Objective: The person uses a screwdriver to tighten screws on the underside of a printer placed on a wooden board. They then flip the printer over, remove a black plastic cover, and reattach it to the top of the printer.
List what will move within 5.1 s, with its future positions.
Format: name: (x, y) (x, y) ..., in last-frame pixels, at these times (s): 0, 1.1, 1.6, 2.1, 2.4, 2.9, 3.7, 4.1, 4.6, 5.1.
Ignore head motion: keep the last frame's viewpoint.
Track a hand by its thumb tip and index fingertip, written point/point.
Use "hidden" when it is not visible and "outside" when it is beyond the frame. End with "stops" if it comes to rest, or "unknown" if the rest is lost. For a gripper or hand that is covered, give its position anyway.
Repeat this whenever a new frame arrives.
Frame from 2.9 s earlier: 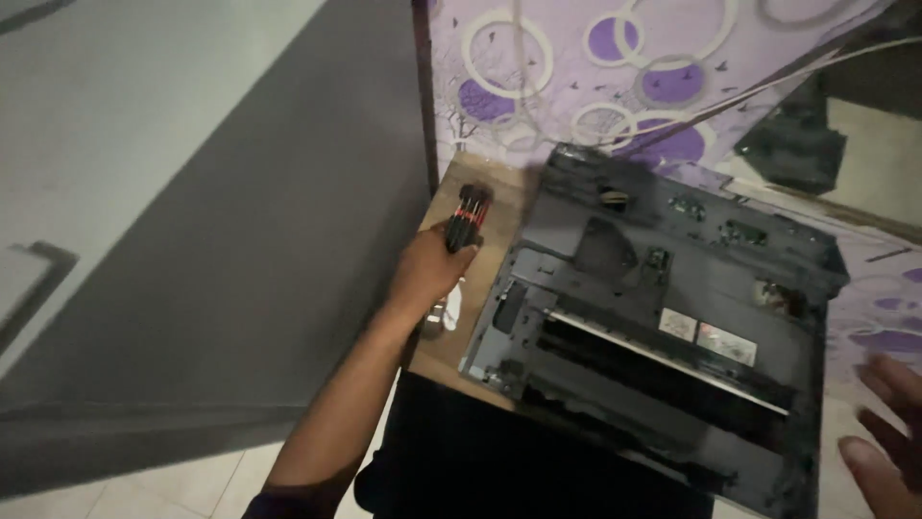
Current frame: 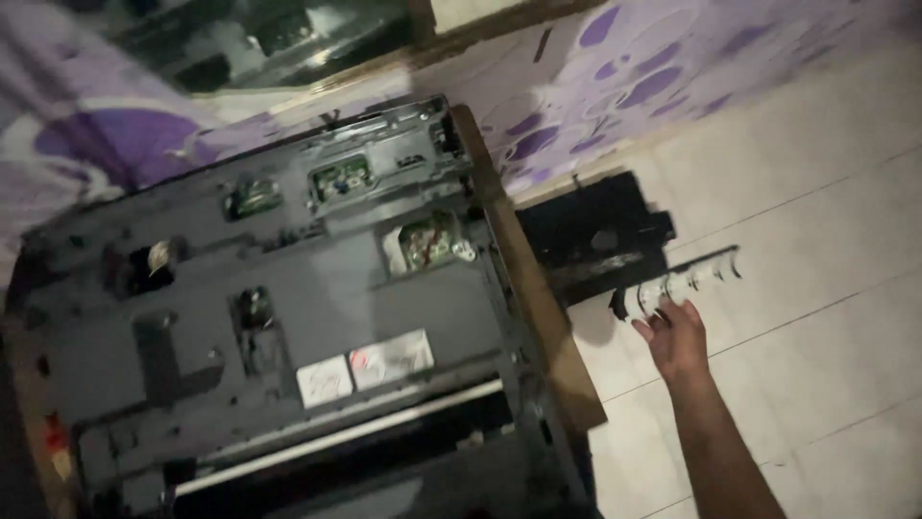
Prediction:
curved white paper guide with black ribs: (677, 284) outside outside outside outside outside outside outside outside outside
left hand: (101, 515)/(50, 453) outside outside outside outside outside outside outside outside outside
right hand: (657, 309)/(668, 306) outside (526, 507)/outside (531, 507)/outside (527, 511)/outside outside outside outside outside outside

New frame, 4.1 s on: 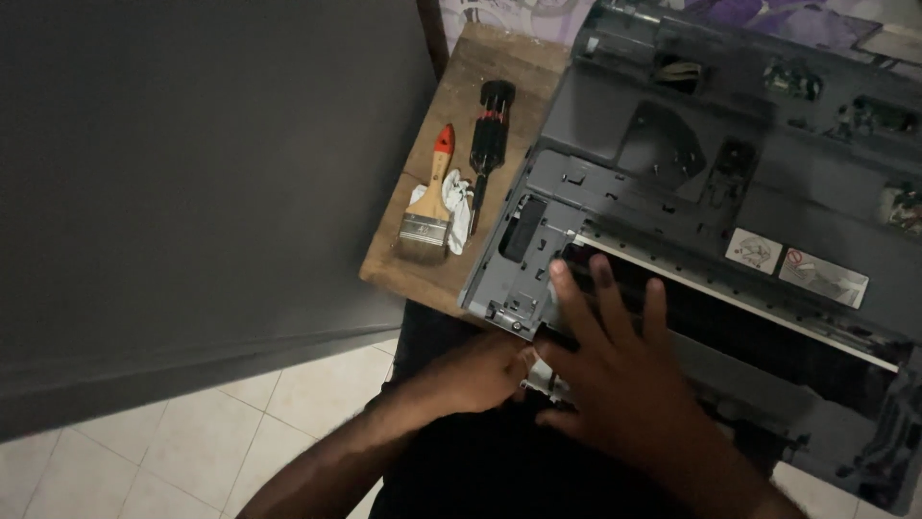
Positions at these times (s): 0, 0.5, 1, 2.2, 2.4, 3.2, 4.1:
dark grey printer: (720, 238) (720, 238) (720, 238) (720, 238) (712, 242) (778, 346) (785, 338)
curved white paper guide with black ribs: (545, 375) (543, 377) (567, 383) (655, 397) (642, 380) outside outside
left hand: (538, 350)/(539, 367) (541, 350)/(539, 369) (540, 344)/(547, 358) (481, 340)/(477, 362) (462, 274)/(456, 227) (536, 475)/(525, 341) (545, 229)/(538, 239)
right hand: (555, 431)/(548, 354) (558, 421)/(548, 348) (580, 450)/(560, 343) (904, 454)/outside outside outside outside

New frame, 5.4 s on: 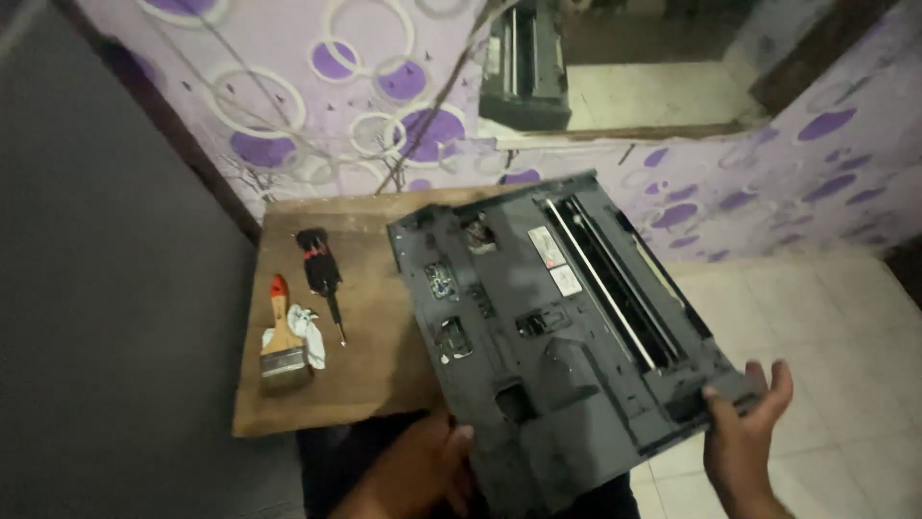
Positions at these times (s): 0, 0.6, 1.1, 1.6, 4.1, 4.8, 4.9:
dark grey printer: (555, 329) (552, 314) (545, 346) (503, 312) (368, 335) (452, 300) (471, 280)
curved white paper guide with black ribs: (660, 271) (639, 242) (574, 225) (479, 198) (360, 231) hidden hidden
long black control panel cover: hidden hidden hidden hidden (639, 345) outside (882, 373)
left hand: (473, 432)/(491, 413) (387, 246)/(369, 229) (377, 372)/(376, 370) (361, 406)/(343, 352) (247, 186)/(312, 230) (325, 371)/(292, 321) (399, 411)/(394, 338)
right hand: (714, 390)/(777, 368) (710, 352)/(774, 315) (687, 300)/(683, 272) (595, 206)/(590, 209) (599, 347)/(612, 326) outside outside

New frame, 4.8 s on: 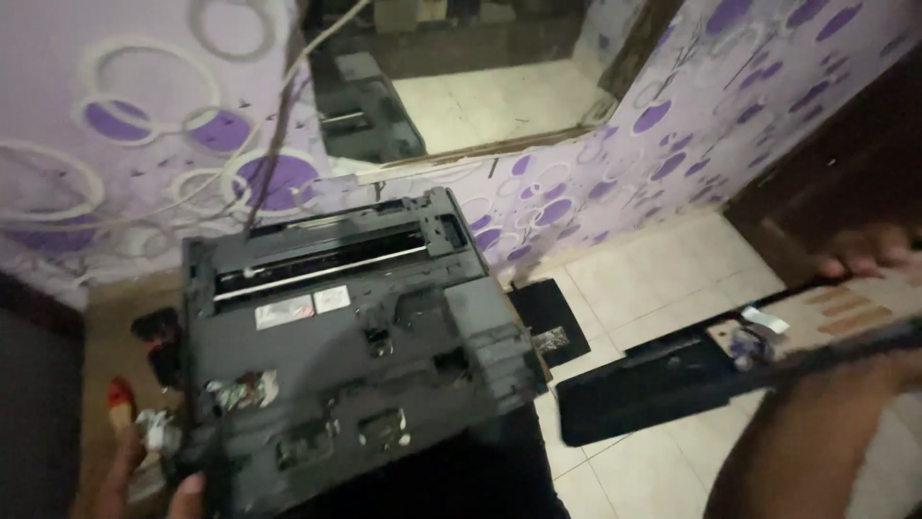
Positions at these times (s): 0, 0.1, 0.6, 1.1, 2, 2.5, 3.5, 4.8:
dark grey printer: (346, 346) (350, 328) stops
long black control panel cover: (771, 353) (727, 343) (406, 337) (385, 363) (321, 388) (329, 394) (335, 384) (325, 388)
left hand: (197, 479)/(141, 431) (285, 516)/(261, 433) (272, 388)/(286, 311) (294, 458)/(281, 402) (295, 457)/(224, 471) (298, 466)/(296, 416) (315, 439)/(298, 419) (308, 439)/(283, 430)
right hand: (921, 291)/(879, 237) (918, 293)/(866, 229) (529, 271)/(508, 246) (460, 462)/(450, 417) (340, 425)/(355, 412) (350, 425)/(351, 417) (338, 429)/(377, 424) (339, 419)/(378, 406)

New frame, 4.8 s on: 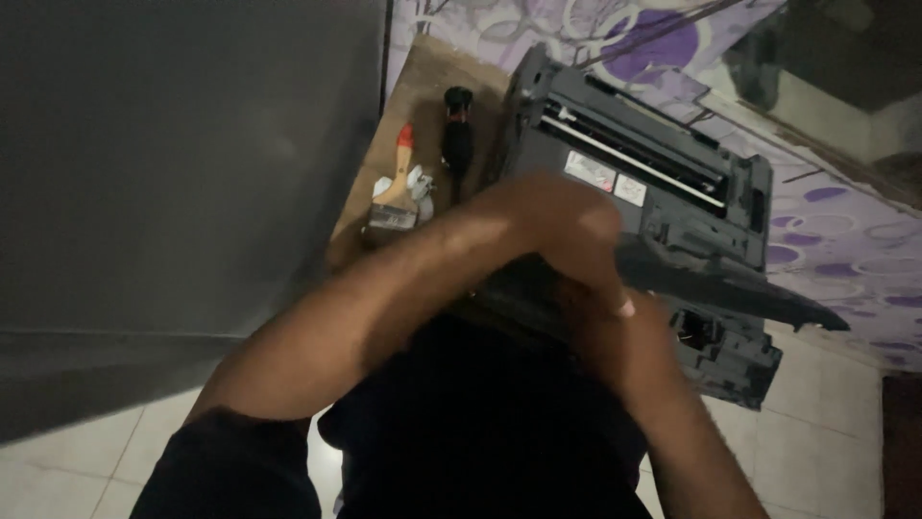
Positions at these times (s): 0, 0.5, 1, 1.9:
left hand: (631, 308)/(577, 280) (605, 299)/(583, 274) (612, 297)/(574, 269) (617, 295)/(587, 265)
right hand: (563, 298)/(586, 312) (693, 304)/(668, 314) (651, 298)/(634, 301) (624, 343)/(607, 336)

